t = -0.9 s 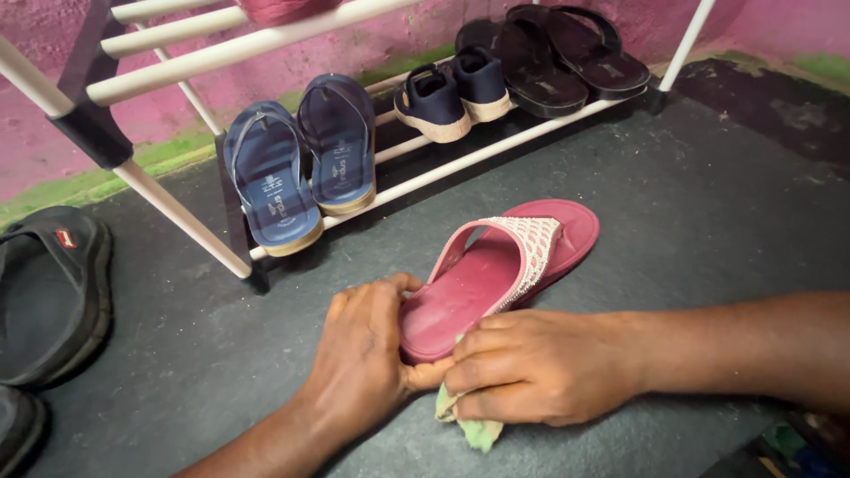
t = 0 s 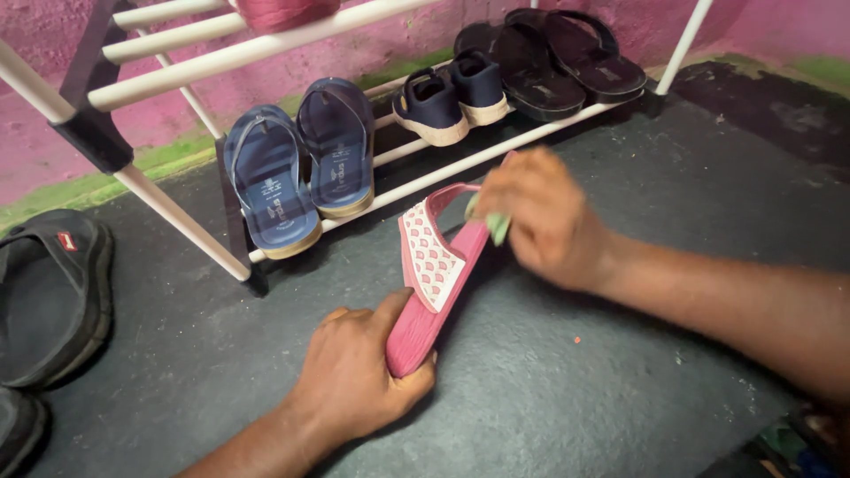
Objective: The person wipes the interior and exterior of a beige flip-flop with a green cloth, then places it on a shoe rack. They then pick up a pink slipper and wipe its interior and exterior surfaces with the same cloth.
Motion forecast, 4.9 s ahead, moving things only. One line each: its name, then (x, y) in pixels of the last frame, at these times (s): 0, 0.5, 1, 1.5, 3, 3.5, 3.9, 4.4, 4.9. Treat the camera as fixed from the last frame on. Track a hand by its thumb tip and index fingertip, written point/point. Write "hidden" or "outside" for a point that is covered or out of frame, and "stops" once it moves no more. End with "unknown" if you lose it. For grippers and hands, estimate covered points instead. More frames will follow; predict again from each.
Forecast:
pink slipper with white patterned strap: (441, 272) (433, 263) (459, 231) (471, 222) (491, 321) (522, 302) (514, 305) (513, 310) (515, 313)
green cloth: (493, 220) (467, 243) (476, 289) (484, 327) (442, 272) (473, 298) (474, 321) (432, 333) (468, 304)
left hand: (425, 358)/(412, 296) (421, 355)/(408, 299) (421, 345)/(417, 280) (419, 341)/(401, 259) (451, 407)/(410, 270) (475, 458)/(485, 339) (462, 455)/(478, 352) (439, 456)/(433, 358) outside/(464, 332)
right hand: (511, 214)/(481, 206) (497, 236)/(460, 222) (491, 218)/(478, 201) (487, 323)/(462, 320) (489, 330)/(459, 270) (469, 236)/(456, 226) (468, 266)/(466, 261) (465, 266)/(465, 268) (464, 266)/(464, 270)

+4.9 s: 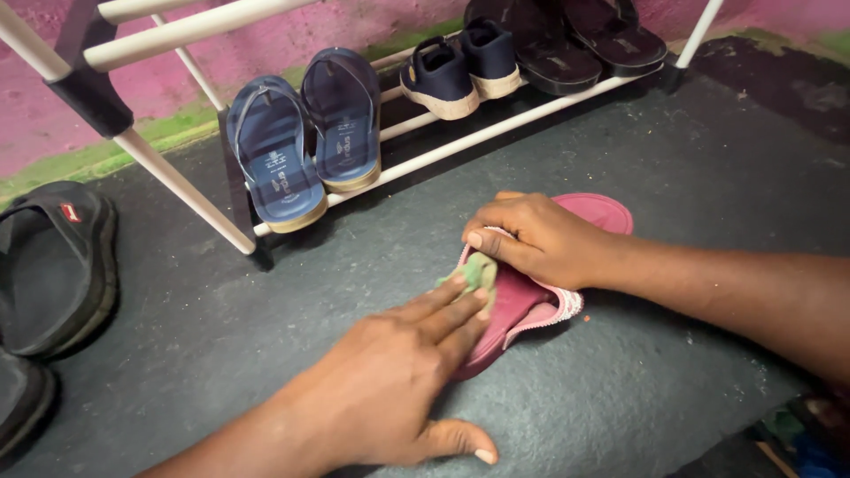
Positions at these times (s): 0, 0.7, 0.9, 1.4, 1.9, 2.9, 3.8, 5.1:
pink slipper with white patterned strap: (522, 288) (529, 288) (522, 282) (494, 260) (485, 255) (489, 258) (492, 264) (488, 306)
green cloth: (475, 278) (485, 275) (465, 271) (402, 243) (395, 314) (418, 266) (417, 247) (419, 265)
left hand: (491, 461)/(470, 306) (485, 462)/(491, 312) (481, 408)/(465, 302) (432, 320)/(415, 278) (412, 303)/(382, 281) (426, 332)/(415, 277) (455, 366)/(388, 278) (424, 322)/(384, 336)
right hand: (471, 240)/(471, 244) (472, 238)/(471, 245) (477, 235)/(473, 236) (495, 217)/(500, 139) (484, 203)/(508, 212) (472, 236)/(488, 224) (474, 230)/(499, 223) (490, 255)/(474, 241)

